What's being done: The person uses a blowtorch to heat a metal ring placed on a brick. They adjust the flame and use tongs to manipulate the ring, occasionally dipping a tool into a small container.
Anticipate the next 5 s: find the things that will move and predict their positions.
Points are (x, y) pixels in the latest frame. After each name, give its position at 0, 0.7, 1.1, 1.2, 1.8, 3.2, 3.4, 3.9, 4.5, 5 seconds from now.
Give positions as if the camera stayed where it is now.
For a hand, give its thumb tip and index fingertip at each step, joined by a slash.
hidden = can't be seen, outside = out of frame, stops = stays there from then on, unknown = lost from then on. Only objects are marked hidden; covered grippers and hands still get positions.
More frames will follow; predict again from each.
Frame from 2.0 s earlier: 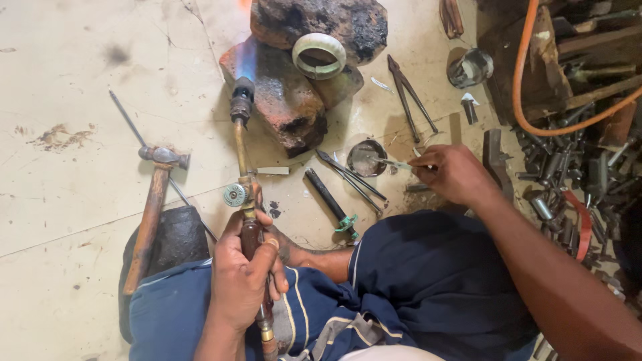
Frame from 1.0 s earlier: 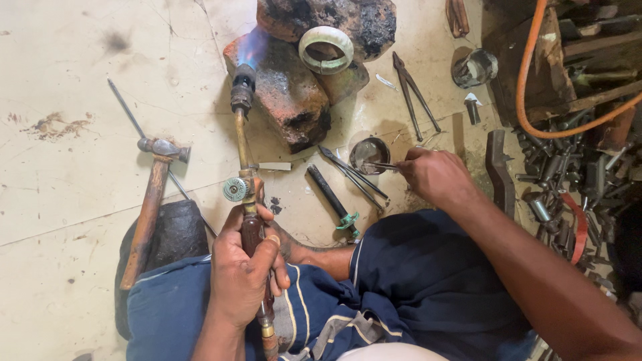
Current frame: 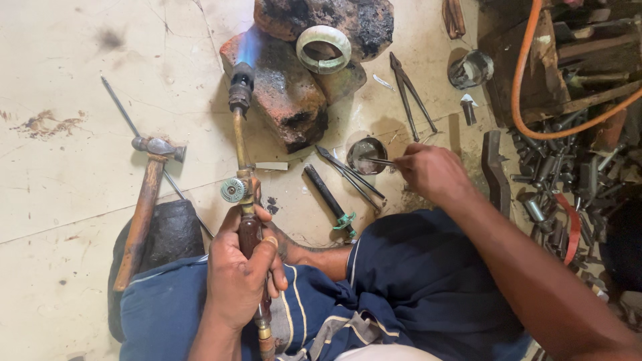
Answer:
brass blowtorch with wooden handle: (245, 191) (255, 195) (253, 196) (251, 196) (257, 195) (252, 194) (250, 195) (250, 194) (249, 191) (253, 188)
small metal tweezers: (386, 162) (392, 153) (395, 158) (390, 168) (393, 162) (390, 158) (388, 155) (384, 155) (396, 156) (381, 113)
left hand: (271, 236)/(269, 220) (280, 250)/(276, 221) (278, 249)/(274, 221) (278, 248)/(273, 220) (282, 248)/(278, 220) (278, 249)/(274, 221) (276, 249)/(273, 222) (276, 248)/(273, 220) (277, 244)/(273, 219) (279, 241)/(274, 215)
right hand: (402, 166)/(397, 165) (406, 162)/(399, 156) (410, 165)/(404, 164) (407, 172)/(396, 169) (415, 169)/(416, 171) (406, 167)/(397, 161) (399, 163)/(391, 158) (396, 163)/(387, 157) (420, 165)/(411, 152) (413, 127)/(409, 116)

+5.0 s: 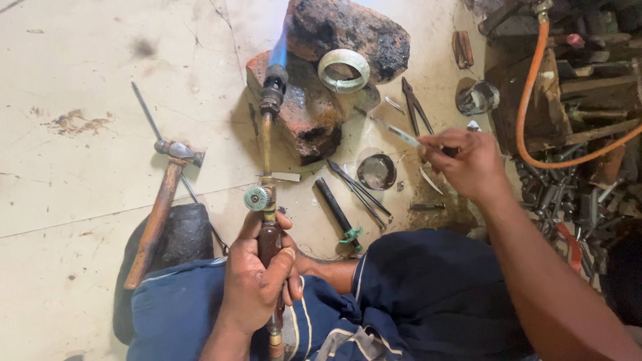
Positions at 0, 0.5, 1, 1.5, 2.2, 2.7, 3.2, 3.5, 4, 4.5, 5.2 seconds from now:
brass blowtorch with wooden handle: (267, 198) (273, 194) (274, 194) (292, 198) (318, 185) (332, 189) (327, 189) (324, 190) (330, 191) (302, 193) (291, 194)
small metal tweezers: (399, 133) (360, 91) (358, 93) (378, 171) (356, 208) stops
long metal rod with looped end: (183, 178) (183, 178) (183, 178) (183, 178) (183, 178) (183, 178) (183, 178) (183, 178) (183, 178) (155, 173) (180, 193)
ball-peen hammer with wooden handle: (162, 204) (162, 204) (162, 204) (162, 204) (162, 204) (162, 204) (162, 204) (162, 204) (162, 204) (127, 200) (157, 214)
left hand: (288, 251)/(284, 225) (294, 248)/(289, 222) (294, 247)/(290, 220) (305, 248)/(304, 230) (329, 241)/(328, 224) (338, 244)/(338, 225) (332, 246)/(329, 222) (331, 246)/(328, 231) (335, 251)/(335, 231) (311, 255)/(311, 234) (305, 258)/(305, 234)
right hand: (421, 149)/(418, 139) (382, 100)/(375, 99) (382, 103)/(375, 102) (391, 184)/(383, 172) (354, 204)/(355, 181) (315, 202)/(323, 168) (322, 210)/(334, 166) (375, 214)/(379, 188) (227, 220)/(211, 198) (187, 181)/(172, 164) (216, 215)/(213, 212)

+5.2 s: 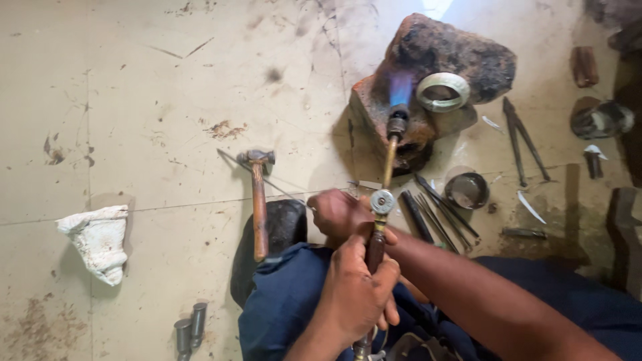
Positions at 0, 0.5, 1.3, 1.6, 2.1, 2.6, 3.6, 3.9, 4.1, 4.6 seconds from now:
brass blowtorch with wooden handle: (382, 203) (394, 200) (403, 201) (402, 201) (409, 201) (408, 202) (407, 200) (406, 201) (409, 205) (391, 214)
long metal rod with looped end: (285, 192) (342, 199) (501, 221) (607, 230) (612, 172) (571, 161) (559, 165) (559, 166) (560, 168) (551, 173)
left hand: (390, 263)/(391, 242) (399, 259)/(401, 242) (408, 258)/(408, 244) (405, 259)/(406, 244) (413, 262)/(413, 246) (413, 262)/(413, 247) (412, 260)/(412, 246) (412, 261)/(412, 246) (414, 265)/(414, 248) (400, 273)/(400, 254)
right hand: (309, 215)/(307, 211) (461, 284)/(452, 264) (481, 220)/(476, 216) (529, 208)/(520, 201) (590, 154)/(581, 152) (536, 146)/(543, 139) (519, 144)/(520, 138) (520, 146)/(521, 140) (519, 141)/(520, 135) (510, 148)/(513, 142)

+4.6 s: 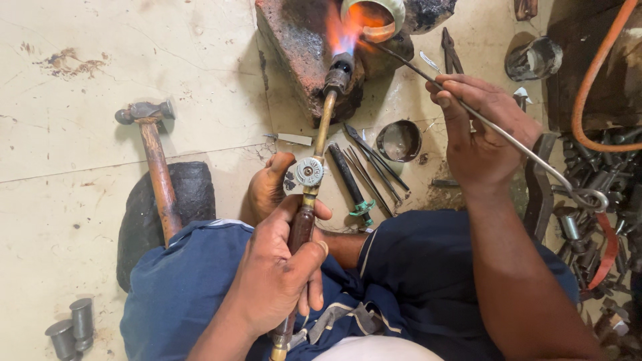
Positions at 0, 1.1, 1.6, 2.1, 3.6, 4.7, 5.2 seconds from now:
brass blowtorch with wooden handle: (311, 172) (323, 181) (323, 183) (316, 182) (330, 215) (318, 209) (318, 207)
left hand: (321, 241)/(324, 218) (329, 250)/(334, 225) (330, 256)/(336, 226) (322, 252)/(329, 225) (333, 289)/(339, 248) (328, 282)/(333, 242) (327, 279)/(334, 242)

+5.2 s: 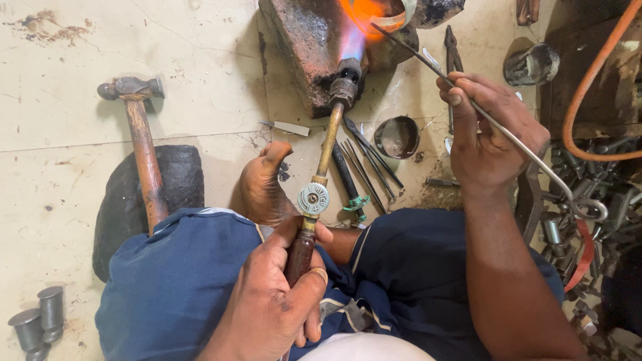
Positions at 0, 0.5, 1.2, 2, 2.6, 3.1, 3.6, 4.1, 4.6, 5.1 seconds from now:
brass blowtorch with wooden handle: (314, 200) (313, 203) (313, 223) (338, 226) (335, 225) (274, 213) (328, 220) (322, 217) stops
long metal rod with looped end: (487, 115) (491, 116) (496, 118) (492, 112) (495, 114) (496, 115) (497, 116) (499, 114) stops
left hand: (320, 273)/(328, 236) (320, 279)/(327, 242) (316, 302)/(323, 259) (330, 303)/(344, 261) (329, 299)/(342, 259) (301, 293)/(299, 249) (328, 299)/(332, 261) (326, 297)/(328, 255) stops
right hand: (455, 86)/(458, 78) (462, 84)/(462, 76) (464, 86)/(464, 78) (462, 80)/(461, 74) (464, 83)/(464, 77) (462, 83)/(462, 76) (467, 86)/(465, 78) (467, 85)/(467, 77) stops

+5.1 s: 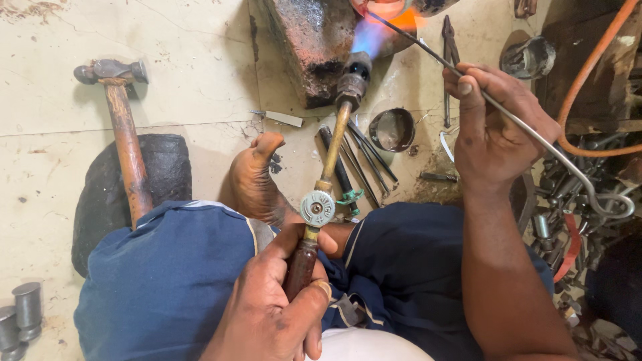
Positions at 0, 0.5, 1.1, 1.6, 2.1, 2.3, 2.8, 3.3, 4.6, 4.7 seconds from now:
brass blowtorch with wooden handle: (318, 209) (312, 203) (321, 186) (319, 185) (320, 186) (320, 187) (321, 187) (321, 186) (312, 186) (314, 187)
left hand: (321, 290)/(325, 249) (313, 289)/(324, 246) (323, 270)/(332, 228) (322, 269)/(332, 226) (326, 267)/(334, 232) (323, 272)/(332, 235) (322, 272)/(330, 232) (324, 272)/(332, 234) (320, 274)/(324, 231) (320, 273)/(324, 232)

